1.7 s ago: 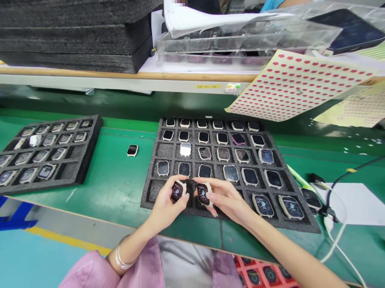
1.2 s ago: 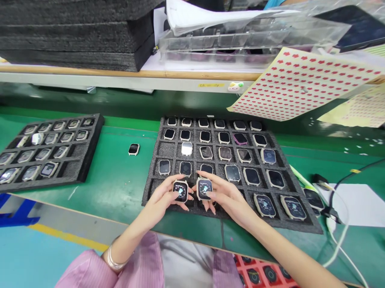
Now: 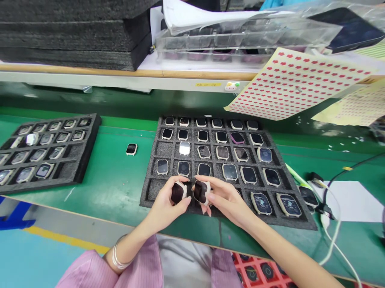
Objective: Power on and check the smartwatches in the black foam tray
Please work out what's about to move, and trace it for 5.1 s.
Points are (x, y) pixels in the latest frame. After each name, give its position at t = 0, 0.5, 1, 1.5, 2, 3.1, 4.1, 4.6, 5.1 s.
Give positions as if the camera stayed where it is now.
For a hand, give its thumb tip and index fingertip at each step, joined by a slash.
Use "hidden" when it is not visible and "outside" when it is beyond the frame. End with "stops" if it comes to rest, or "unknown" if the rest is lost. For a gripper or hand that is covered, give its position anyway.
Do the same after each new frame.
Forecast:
silver square smartwatch: (201, 192) (201, 194) (202, 196) (204, 195) (204, 196) (204, 193) (203, 193) (205, 196) (206, 197)

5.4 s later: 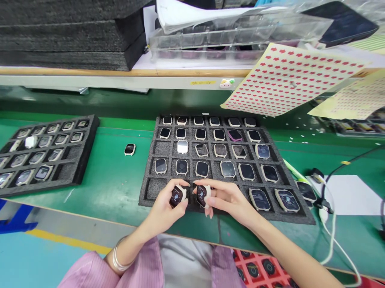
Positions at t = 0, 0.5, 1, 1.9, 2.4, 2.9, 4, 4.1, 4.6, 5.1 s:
silver square smartwatch: (177, 196) (176, 196) (176, 192) (179, 192) (173, 192) (163, 191) (147, 186) stops
silver square smartwatch: (203, 195) (203, 196) (202, 194) (204, 189) (195, 191) (171, 191) stops
silver square smartwatch: hidden hidden hidden hidden hidden (194, 193) (194, 193) (195, 196) (198, 196) (200, 198)
silver square smartwatch: hidden hidden hidden hidden (232, 192) hidden (217, 202) (215, 205) (223, 191) (231, 197)
left hand: (187, 197)/(187, 184) (185, 198)/(185, 184) (186, 196)/(184, 180) (179, 195)/(184, 179) (178, 194)/(180, 177) (166, 187)/(169, 178) (173, 192)/(166, 175) (189, 196)/(187, 186) (201, 193)/(202, 192) (205, 204)/(205, 192)
right hand: (206, 199)/(194, 182) (206, 199)/(194, 181) (207, 196)/(195, 176) (204, 189)/(195, 172) (196, 201)/(189, 177) (192, 194)/(185, 177) (215, 202)/(213, 193) (213, 203)/(213, 201) (231, 193)/(221, 175) (237, 198)/(228, 182)

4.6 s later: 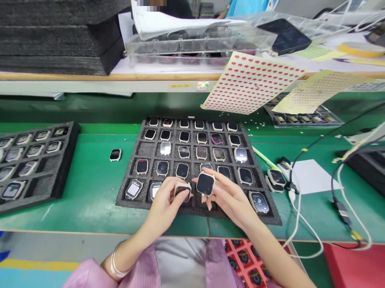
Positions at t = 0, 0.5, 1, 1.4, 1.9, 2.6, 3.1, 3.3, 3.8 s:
silver square smartwatch: (205, 184) (212, 188) (207, 191) (208, 193) (208, 194) (208, 195) (208, 195) (210, 197) (210, 192)
left hand: (188, 189)/(188, 188) (192, 199)/(192, 187) (191, 196)/(190, 181) (190, 197)/(190, 181) (191, 199)/(191, 185) (189, 198)/(189, 184) (188, 198)/(187, 185) (188, 197)/(187, 184) (185, 190)/(188, 179)
right hand: (213, 185)/(204, 169) (219, 188)/(211, 175) (211, 195)/(205, 178) (212, 197)/(205, 181) (212, 197)/(205, 182) (211, 196)/(203, 182) (212, 196)/(204, 182) (213, 198)/(204, 184) (215, 192)/(205, 176)

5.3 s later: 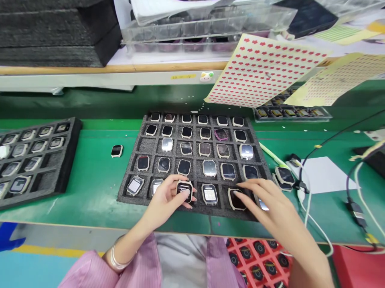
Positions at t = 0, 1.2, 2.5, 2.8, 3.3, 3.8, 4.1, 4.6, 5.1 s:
silver square smartwatch: (237, 199) (234, 206) (227, 210) (230, 214) (231, 216) (231, 215) (230, 213) (230, 215) (234, 211)
silver square smartwatch: (263, 203) (299, 220) (277, 217) (276, 219) (280, 225) (278, 224) (276, 222) (277, 226) (269, 219)
left hand: (190, 189)/(187, 180) (234, 210)/(231, 203) (236, 214)/(231, 190) (237, 218)/(238, 198) (238, 218)/(240, 200) (238, 217)/(239, 198) (237, 216)/(238, 198) (238, 220)/(238, 198) (242, 217)/(235, 195)
right hand: (239, 194)/(236, 186) (293, 209)/(277, 193) (283, 216)/(265, 195) (283, 220)/(265, 199) (284, 225)/(269, 205) (284, 226)/(269, 205) (284, 225)/(267, 203) (287, 228)/(268, 206) (282, 221)/(263, 200)

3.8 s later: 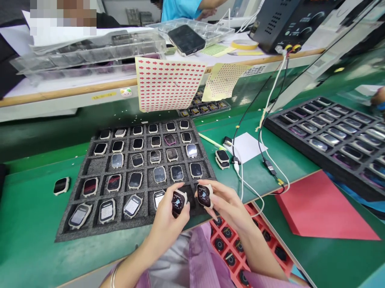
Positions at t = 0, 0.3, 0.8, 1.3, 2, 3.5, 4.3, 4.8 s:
clear plastic tray of watch parts: (204, 105) (204, 105) (204, 105) (204, 105) (204, 105) (190, 108) (189, 110) (194, 103)
left hand: (185, 202)/(184, 185) (184, 202)/(183, 185) (184, 204)/(182, 186) (186, 200)/(182, 183) (186, 202)/(185, 186) (192, 208)/(186, 186) (193, 203)/(187, 187) (190, 202)/(187, 188)
right hand: (209, 195)/(199, 182) (209, 194)/(198, 181) (210, 196)/(199, 183) (210, 191)/(199, 180) (207, 194)/(200, 179) (213, 105)/(214, 106) (209, 97)/(206, 100) (221, 89)/(218, 90)

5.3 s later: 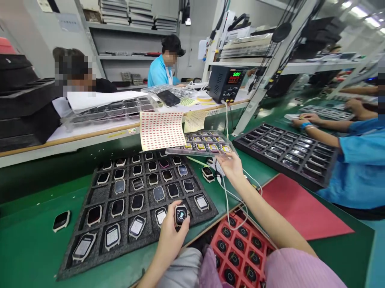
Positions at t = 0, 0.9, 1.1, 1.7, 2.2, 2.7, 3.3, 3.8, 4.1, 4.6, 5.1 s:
silver square smartwatch: (180, 214) (175, 220) (175, 220) (176, 221) (179, 220) (180, 227) (175, 215) (176, 219) stops
clear plastic tray of watch parts: (202, 144) outside outside (252, 277) (237, 264) stops
left hand: (188, 214)/(182, 201) (186, 226)/(175, 205) (185, 227)/(175, 205) (187, 225)/(177, 206) (187, 222)/(180, 204) (185, 226)/(181, 213) (182, 214)/(178, 198) (182, 218)/(179, 202) stops
right hand: (227, 147)/(226, 144) outside outside outside (227, 211)/(221, 212) (185, 188)/(187, 184) (186, 181)/(180, 174) (193, 182)/(186, 178) (195, 183)/(188, 178) (193, 189)/(185, 183) (192, 189)/(184, 182)

